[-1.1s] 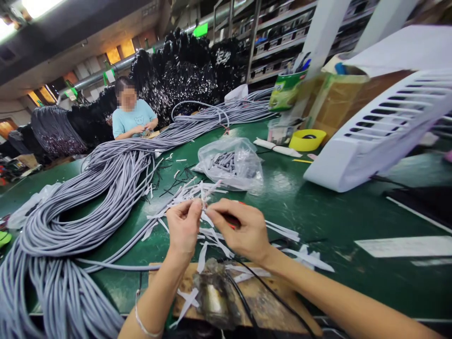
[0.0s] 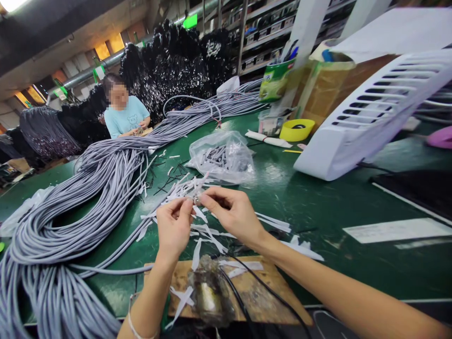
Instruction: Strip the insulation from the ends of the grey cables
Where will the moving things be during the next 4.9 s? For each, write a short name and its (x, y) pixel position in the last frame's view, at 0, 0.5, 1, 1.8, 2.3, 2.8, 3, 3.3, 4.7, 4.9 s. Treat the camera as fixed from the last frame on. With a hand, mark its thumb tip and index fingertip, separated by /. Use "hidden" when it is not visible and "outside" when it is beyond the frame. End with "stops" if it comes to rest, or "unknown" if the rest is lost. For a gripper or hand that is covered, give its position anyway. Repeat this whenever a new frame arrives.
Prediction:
grey cable: (194, 198) (181, 190) (193, 196) (182, 194) (193, 195) (194, 198) (190, 196) (191, 200) (195, 200) (189, 194)
thin black strip: hidden hidden hidden hidden hidden (227, 219) (221, 231) (224, 259) hidden hidden
left hand: (200, 198)/(197, 210) (190, 194)/(189, 196) (194, 200)/(197, 198) (183, 192)/(186, 203) (197, 198)/(195, 203) (201, 202)/(198, 196) (199, 201)/(197, 198) (196, 205)/(197, 203) (198, 205)/(202, 210) (192, 199)/(196, 194)
right hand: (200, 196)/(201, 208) (200, 192)/(201, 202) (201, 196)/(202, 206) (202, 203)/(201, 207) (208, 195)/(201, 195) (200, 201)/(199, 204) (199, 213)/(196, 216) (203, 246)/(216, 263) (221, 188)/(219, 186) (210, 189)/(210, 196)

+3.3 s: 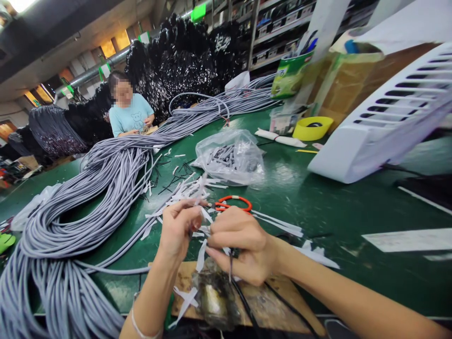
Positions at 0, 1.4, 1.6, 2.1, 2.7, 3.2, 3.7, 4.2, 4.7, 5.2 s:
grey cable: (197, 201) (201, 201) (195, 194) (196, 198) (197, 207) (194, 203) (198, 207) (205, 202) (198, 205) (194, 210)
thin black strip: (230, 262) hidden hidden hidden (219, 210) (222, 206) (227, 202) (232, 195) hidden hidden
left hand: (202, 206)/(203, 204) (204, 205)/(208, 211) (198, 199)/(203, 194) (200, 204)/(203, 198) (194, 197)/(194, 210) (200, 197)/(198, 202) (203, 199)/(201, 208) (209, 208)/(205, 205) (197, 202)/(203, 212) (188, 194)/(190, 210)
right hand: (208, 248)/(222, 265) (228, 189)/(226, 187) (217, 189)/(217, 197) (209, 199)/(208, 211) (193, 211)/(200, 219) (199, 208)/(198, 212) (202, 203)/(206, 211) (203, 197)/(210, 203) (209, 210)/(205, 214) (197, 209)/(199, 213)

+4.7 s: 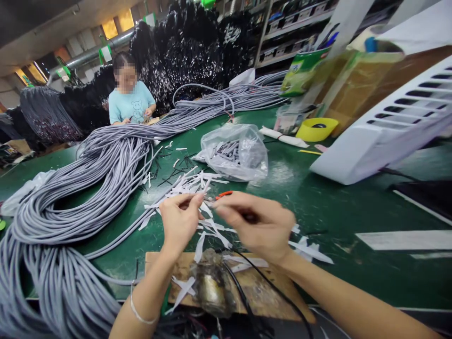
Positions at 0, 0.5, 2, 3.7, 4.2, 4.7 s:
grey cable: (201, 196) (198, 201) (213, 192) (208, 194) (210, 196) (215, 197)
left hand: (201, 193)/(206, 203) (194, 183)/(194, 200) (217, 194)/(209, 199) (208, 206)/(200, 222) (211, 201)/(199, 214) (213, 205)/(190, 213)
right hand: (217, 200)/(212, 204) (202, 199)/(203, 204) (218, 187)/(217, 203) unknown

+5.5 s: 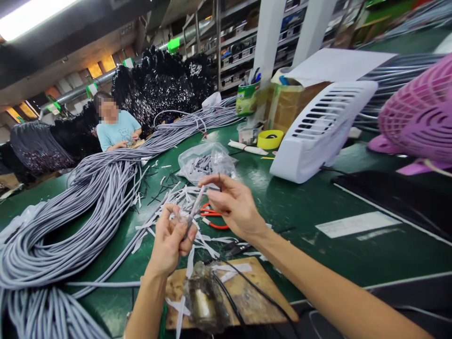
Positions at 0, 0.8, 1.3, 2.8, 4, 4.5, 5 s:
grey cable: (191, 215) (189, 222) (181, 213) (180, 214) (185, 213) (190, 215) (185, 212)
thin black strip: (220, 182) hidden hidden (199, 246) hidden hidden hidden
left hand: (189, 218)/(178, 218) (187, 210)/(185, 217) (182, 217)/(190, 226) (186, 219)/(184, 207) (188, 218)/(189, 205) (191, 221)/(196, 208) (187, 218)/(191, 206)
right hand: (206, 190)/(203, 183) (187, 220)/(183, 226) (197, 193)/(190, 196) (189, 240)/(184, 251) (197, 206)/(200, 213) stops

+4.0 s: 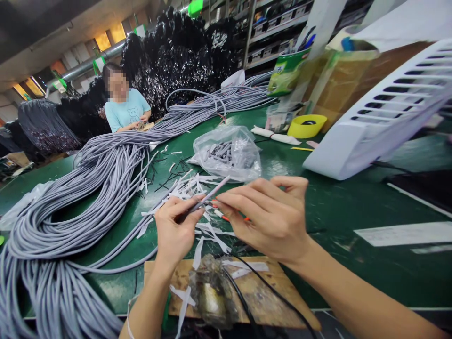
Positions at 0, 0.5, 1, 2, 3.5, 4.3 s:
left hand: (202, 209)/(205, 194) (205, 212)/(212, 198) (201, 209)/(206, 195) (205, 209)/(198, 203) (205, 213)/(205, 205) (202, 199)/(201, 209)
right hand: (216, 196)/(219, 204) (213, 198)/(219, 204) (215, 195)/(220, 202) (216, 197)/(221, 206) (211, 202)/(206, 209) (213, 212)/(208, 219)

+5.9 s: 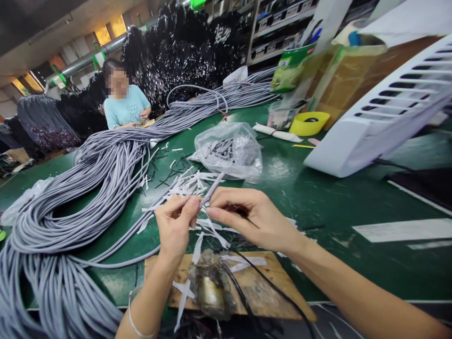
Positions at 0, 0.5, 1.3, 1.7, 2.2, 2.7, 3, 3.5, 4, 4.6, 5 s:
grey cable: (203, 202) (185, 207) (203, 196) (204, 198) (200, 198) (201, 197) (206, 201) (203, 197) (200, 206) (177, 209) (187, 195)
thin black strip: hidden hidden hidden hidden hidden hidden hidden hidden (244, 206) (231, 234) hidden
left hand: (198, 197)/(204, 205) (162, 181)/(170, 196) (201, 203)/(204, 198) (200, 204)/(205, 199) (207, 204)/(207, 196) (208, 205)/(207, 195) (208, 209)/(213, 197) (211, 204)/(206, 194) (199, 197)/(201, 203) (159, 183)/(164, 196) (190, 201)/(180, 183)
right hand: (204, 210)/(211, 222) (199, 216)/(218, 230) (217, 191)/(221, 196) (217, 192)/(221, 198) (223, 185)/(225, 194) (218, 194)/(217, 198) (214, 200)/(208, 201) (212, 203)/(211, 210) (210, 205)/(211, 201) (203, 213)/(202, 221) (233, 179)/(233, 185)

